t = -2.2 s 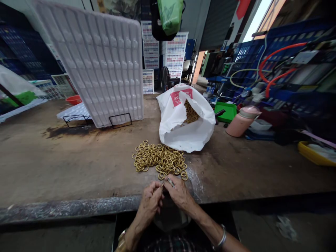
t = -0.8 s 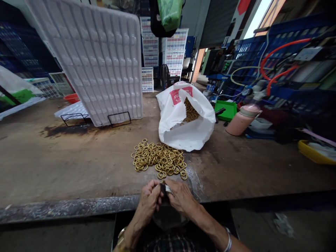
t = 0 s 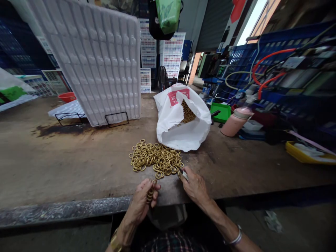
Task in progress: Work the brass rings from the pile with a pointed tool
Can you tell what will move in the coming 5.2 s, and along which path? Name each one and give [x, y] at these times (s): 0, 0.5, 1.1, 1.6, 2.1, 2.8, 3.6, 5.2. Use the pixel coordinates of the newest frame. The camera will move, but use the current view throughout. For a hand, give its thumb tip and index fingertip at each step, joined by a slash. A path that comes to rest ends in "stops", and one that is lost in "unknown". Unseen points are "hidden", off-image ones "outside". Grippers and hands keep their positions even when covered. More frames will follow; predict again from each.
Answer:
pointed tool with pale handle: [184, 174] [182, 175] [170, 180] [167, 183] [171, 181] [169, 180] [169, 180] [165, 186]
brass ring: hidden hidden [166, 180] [164, 183] [164, 184] [160, 187] [159, 184] [159, 186]
left hand: [153, 179]/[153, 185] [151, 178]/[151, 183] [152, 181]/[153, 180] [151, 180]/[152, 185] [149, 180]/[150, 188] [158, 182]/[158, 190] [161, 181]/[161, 187] [160, 185]/[159, 195]
right hand: [183, 175]/[181, 172] [185, 177]/[181, 173] [170, 181]/[165, 178] [169, 185]/[163, 182] [166, 181]/[163, 181] [163, 179]/[162, 184] [161, 179]/[162, 187] [171, 188]/[165, 186]

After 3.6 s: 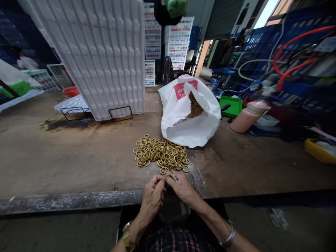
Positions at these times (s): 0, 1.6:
left hand: [166, 178]/[166, 184] [165, 182]/[164, 191]
right hand: [166, 176]/[167, 183] [175, 185]/[170, 182]

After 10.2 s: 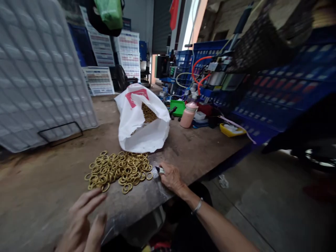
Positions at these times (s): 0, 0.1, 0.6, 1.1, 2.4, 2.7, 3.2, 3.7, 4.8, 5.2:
pointed tool with pale handle: [160, 170] [158, 170] [148, 159] [148, 165] [153, 158] [154, 165] [149, 175] [150, 177] [146, 185] [146, 189]
pile of brass rings: [120, 170] [120, 170] [122, 170] [127, 171] [124, 172] stops
brass ring: hidden hidden hidden hidden hidden hidden [139, 185] [138, 187] [137, 193] [136, 191]
left hand: [100, 211]/[100, 195] [94, 200]/[92, 186] [95, 166]/[93, 160] [117, 167]/[118, 163] [115, 174]/[118, 170] [132, 179]/[133, 175] [136, 187]/[139, 178] [136, 189]/[137, 193] [136, 194]/[137, 200] [135, 193]/[135, 199]
right hand: [163, 172]/[159, 170] [160, 172]/[157, 170] [147, 160]/[147, 156] [148, 166]/[144, 161] [149, 158]/[147, 157] [147, 165]/[145, 164] [140, 183]/[143, 180] [140, 178]/[143, 185] [138, 184]/[138, 192] [142, 190]/[140, 194]

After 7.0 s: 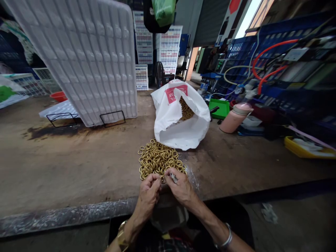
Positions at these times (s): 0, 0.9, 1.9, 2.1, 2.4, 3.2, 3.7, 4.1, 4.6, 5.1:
pointed tool with pale handle: [174, 178] [171, 178] [166, 183] [173, 177] [162, 181] [163, 182] [172, 173] [170, 174] [171, 173] [168, 176]
brass ring: [163, 180] [161, 183] [159, 187] [157, 185] [144, 184] hidden hidden hidden hidden hidden
left hand: [162, 177]/[161, 181] [160, 182]/[161, 190] [160, 187]/[159, 196] [154, 186]/[156, 193] [142, 180]/[143, 183] [148, 179]/[149, 186] [157, 182]/[161, 176] [157, 182]/[160, 180] [155, 178]/[156, 182] [159, 179]/[159, 184]
right hand: [166, 174]/[166, 179] [162, 176]/[162, 182] [172, 187]/[166, 185] [178, 182]/[170, 176] [165, 183]/[159, 176] [163, 184]/[160, 179] [162, 174]/[164, 177] [161, 175]/[164, 181] [163, 170]/[164, 176] [160, 173]/[164, 182]

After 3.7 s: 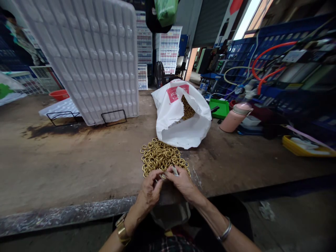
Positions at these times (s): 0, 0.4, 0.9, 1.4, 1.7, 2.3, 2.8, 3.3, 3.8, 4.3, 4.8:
pointed tool with pale handle: [175, 171] [173, 172] [174, 171] [171, 174] [172, 174] [172, 174] [166, 181] [172, 174] [172, 175] [168, 178] [167, 178]
brass ring: [163, 176] [163, 178] [161, 178] [162, 179] [162, 179] [162, 179] [161, 180] [161, 181] [161, 179] [159, 182] [159, 183]
left hand: [161, 180]/[164, 173] [160, 180]/[164, 177] [159, 176]/[160, 180] [163, 176]/[162, 182] [162, 176]/[162, 184] [162, 178]/[161, 185] [162, 177]/[161, 185] [157, 174]/[157, 181] [159, 176]/[156, 179] [159, 177]/[158, 181] [160, 177]/[158, 179]
right hand: [165, 172]/[168, 175] [164, 173]/[167, 179] [166, 168]/[167, 174] [164, 171]/[167, 180] [164, 170]/[166, 180] [164, 171]/[164, 179] [170, 183]/[164, 183] [164, 171]/[163, 179] [163, 173]/[165, 179] [161, 175]/[162, 182] [160, 176]/[159, 178]

